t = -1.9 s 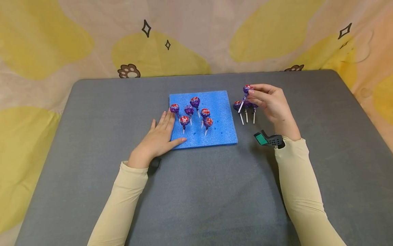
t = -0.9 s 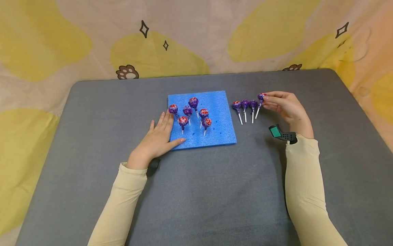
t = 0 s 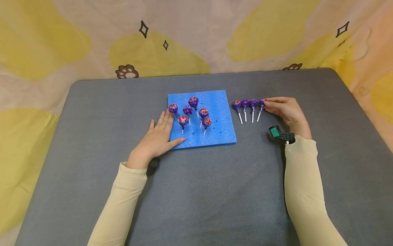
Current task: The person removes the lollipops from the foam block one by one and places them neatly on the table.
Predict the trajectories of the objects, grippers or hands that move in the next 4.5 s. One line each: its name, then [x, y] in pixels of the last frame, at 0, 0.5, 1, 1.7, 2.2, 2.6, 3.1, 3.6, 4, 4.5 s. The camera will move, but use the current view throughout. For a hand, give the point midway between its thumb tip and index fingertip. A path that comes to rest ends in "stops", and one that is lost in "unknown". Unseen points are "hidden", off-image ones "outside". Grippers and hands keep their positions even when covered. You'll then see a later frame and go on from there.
right hand: [263, 101] [260, 102] [261, 103] [262, 103] [266, 101] [267, 96] [258, 94] [234, 103] [220, 113] [208, 121]

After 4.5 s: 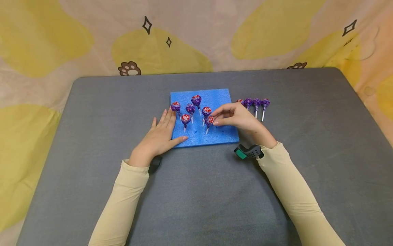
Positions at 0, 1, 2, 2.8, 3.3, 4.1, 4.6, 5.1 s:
purple wrapped lollipop: [209, 124] [209, 123] [212, 119] [226, 120] [243, 118] [248, 124] stops
right hand: [210, 120] [209, 121] [214, 114] [229, 113] [245, 112] [248, 117] stops

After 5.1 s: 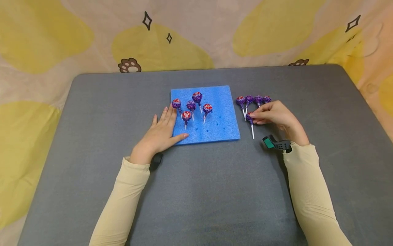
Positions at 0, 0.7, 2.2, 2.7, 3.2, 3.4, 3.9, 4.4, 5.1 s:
purple wrapped lollipop: [207, 111] [207, 111] [207, 111] [207, 111] [206, 111] [206, 112] [208, 110] [213, 109] [233, 110]
right hand: [249, 116] [249, 117] [234, 111] [214, 108] [207, 109] [207, 109] [209, 107] [216, 104] [236, 105]

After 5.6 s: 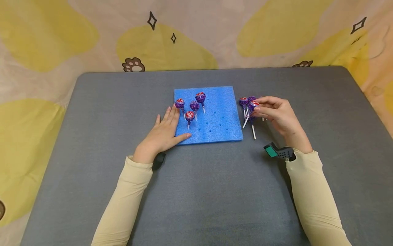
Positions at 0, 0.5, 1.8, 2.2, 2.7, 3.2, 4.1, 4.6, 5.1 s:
purple wrapped lollipop: [251, 111] [260, 117] [259, 123] stops
right hand: [253, 106] [262, 110] [259, 117] [258, 118] [258, 118] [259, 118] [253, 110] [230, 106] [212, 107]

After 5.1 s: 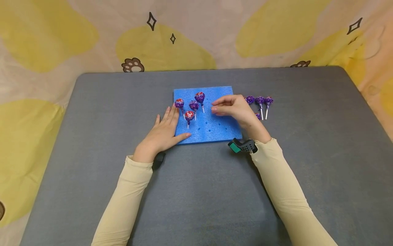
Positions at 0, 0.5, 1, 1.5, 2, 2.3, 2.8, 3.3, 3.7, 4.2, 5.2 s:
purple wrapped lollipop: [201, 100] [201, 100] [201, 101] [206, 97] [218, 100] [227, 103] [238, 102] [256, 96] [269, 96] [277, 99] [276, 106]
right hand: [211, 107] [202, 104] [200, 105] [203, 101] [216, 104] [225, 107] [235, 106] [253, 100] [266, 99] [274, 102] [275, 109]

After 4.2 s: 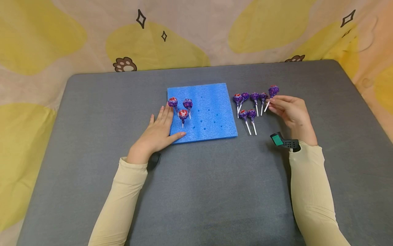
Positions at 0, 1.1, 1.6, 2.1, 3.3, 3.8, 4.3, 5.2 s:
right hand: [269, 98] [270, 105] [270, 106] [269, 106] [262, 99] [232, 98] [205, 97] [191, 104]

